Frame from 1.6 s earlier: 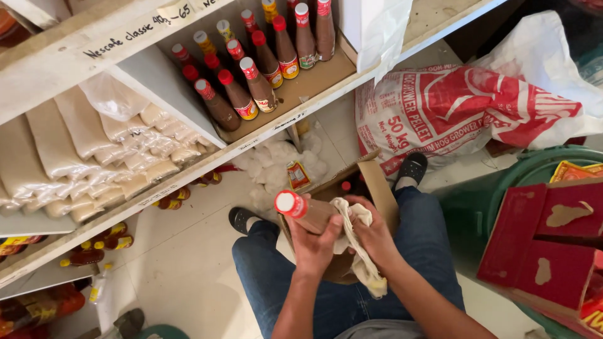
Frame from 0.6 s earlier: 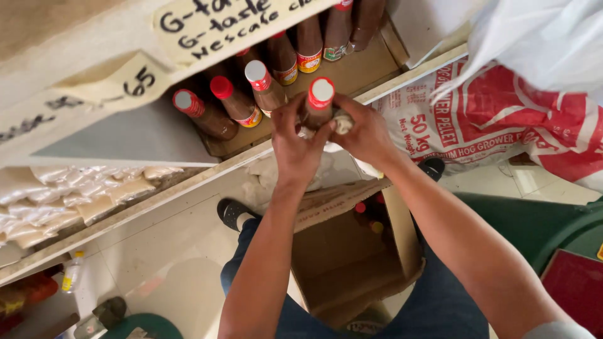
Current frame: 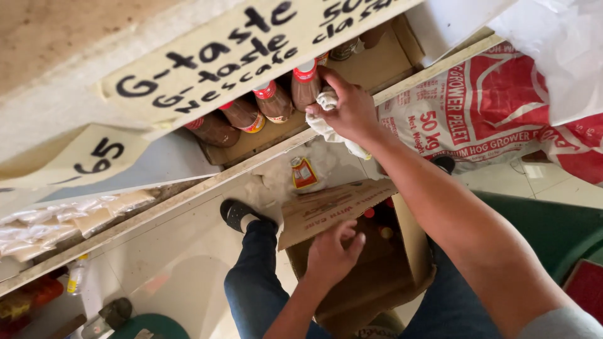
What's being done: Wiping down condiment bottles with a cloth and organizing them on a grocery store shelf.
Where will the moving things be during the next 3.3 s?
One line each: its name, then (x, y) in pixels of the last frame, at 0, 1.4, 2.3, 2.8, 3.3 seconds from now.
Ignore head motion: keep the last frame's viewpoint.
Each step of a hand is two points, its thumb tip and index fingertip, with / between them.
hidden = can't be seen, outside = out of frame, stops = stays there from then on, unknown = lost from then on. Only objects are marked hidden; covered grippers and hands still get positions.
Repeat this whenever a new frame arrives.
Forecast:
brown sauce bottle with white-topped red cap: (306, 87) (308, 103) stops
red-capped sauce bottle with red and yellow label: hidden (345, 231) outside outside outside
cream wiping cloth: (330, 121) (395, 229) outside outside outside
left hand: (357, 236)/(352, 223) (358, 232)/(345, 222) outside/(311, 331) outside outside
right hand: (307, 109)/(318, 71) (415, 231)/(408, 206) outside outside outside

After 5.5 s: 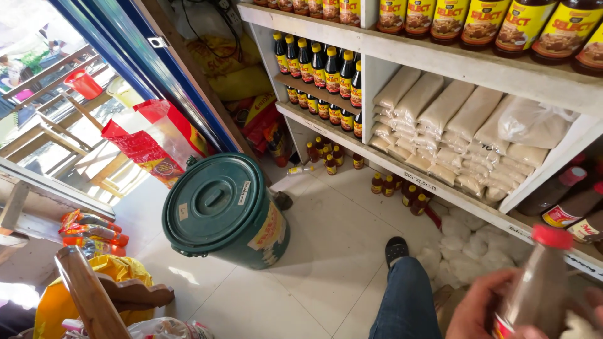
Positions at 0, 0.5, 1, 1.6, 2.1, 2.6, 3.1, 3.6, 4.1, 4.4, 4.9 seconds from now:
red-capped sauce bottle with red and yellow label: (534, 297) (525, 286) (575, 314) (489, 292) (459, 300) (477, 293) (430, 268) (540, 331) outside outside outside
cream wiping cloth: (584, 329) hidden hidden (528, 332) outside (508, 325) (461, 314) outside outside outside outside
left hand: (525, 309)/(520, 280) (503, 305)/(508, 268) outside/(545, 308) (485, 305)/(485, 261) (456, 312)/(456, 269) (461, 315)/(473, 276) (413, 282)/(426, 249) (480, 322)/(495, 307) outside outside outside

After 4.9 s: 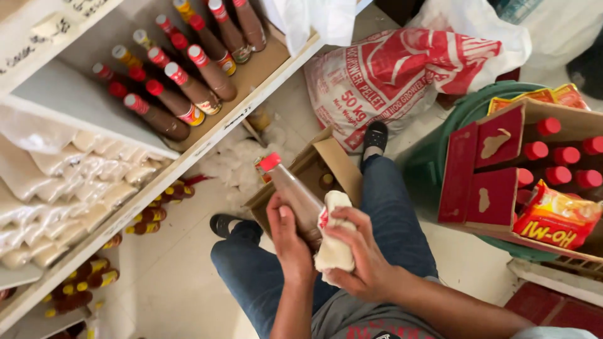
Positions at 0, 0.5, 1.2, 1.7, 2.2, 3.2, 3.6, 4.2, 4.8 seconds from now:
red-capped sauce bottle with red and yellow label: (301, 205) (298, 225) (288, 232) (237, 222) (243, 227) (247, 240) (267, 262) hidden hidden
cream wiping cloth: (334, 240) (302, 213) (288, 213) (315, 233) (284, 256) (267, 235) (261, 244) (250, 269) (207, 251)
left hand: (284, 212)/(287, 195) (288, 232)/(288, 208) (281, 231)/(288, 217) (203, 228)/(230, 198) (225, 222)/(240, 211) (236, 253)/(246, 225) (277, 272)/(253, 254) unknown
right hand: (325, 268)/(328, 228) (296, 227)/(290, 181) (279, 221)/(270, 181) (311, 241)/(315, 203) (279, 273)/(276, 254) (275, 273)/(269, 221) (254, 266)/(242, 216) (270, 277)/(233, 252) (232, 289)/(209, 272)

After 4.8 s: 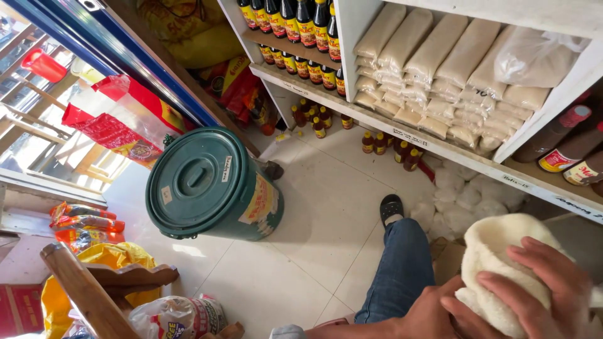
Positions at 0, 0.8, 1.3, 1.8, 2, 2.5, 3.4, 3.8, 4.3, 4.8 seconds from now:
red-capped sauce bottle with red and yellow label: hidden (478, 321) (474, 294) (479, 299) (480, 313) (480, 305) (479, 276) (459, 248) (469, 264) (473, 296)
cream wiping cloth: (507, 268) (539, 314) (526, 272) (545, 282) (536, 301) (541, 294) (522, 290) (486, 292) (498, 289) (498, 305)
left hand: (469, 328)/(473, 291) (468, 328)/(477, 291) (482, 325)/(480, 269) (490, 327)/(483, 275) (473, 327)/(490, 290) (472, 325)/(488, 283) (487, 312)/(481, 266) (450, 258)/(460, 233) (465, 281)/(475, 254) (465, 295)/(470, 275)
right hand: (457, 294)/(492, 279) (517, 322)/(530, 294) (500, 295)/(558, 267) (501, 292)/(557, 270) (501, 299)/(536, 290) (518, 314)/(543, 276) (501, 329)/(558, 269) (465, 316)/(511, 281) (478, 309)/(519, 264) (483, 317)/(524, 281)

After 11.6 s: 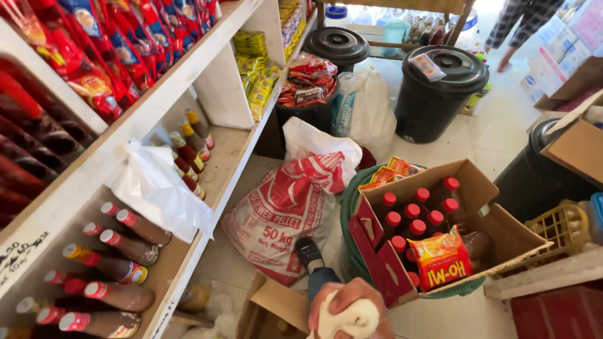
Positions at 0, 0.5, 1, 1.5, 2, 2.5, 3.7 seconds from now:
cream wiping cloth: (345, 318) (323, 302) (291, 324) outside outside outside outside
right hand: (336, 338)/(337, 310) (307, 336)/(308, 300) outside/(297, 326) outside outside outside outside

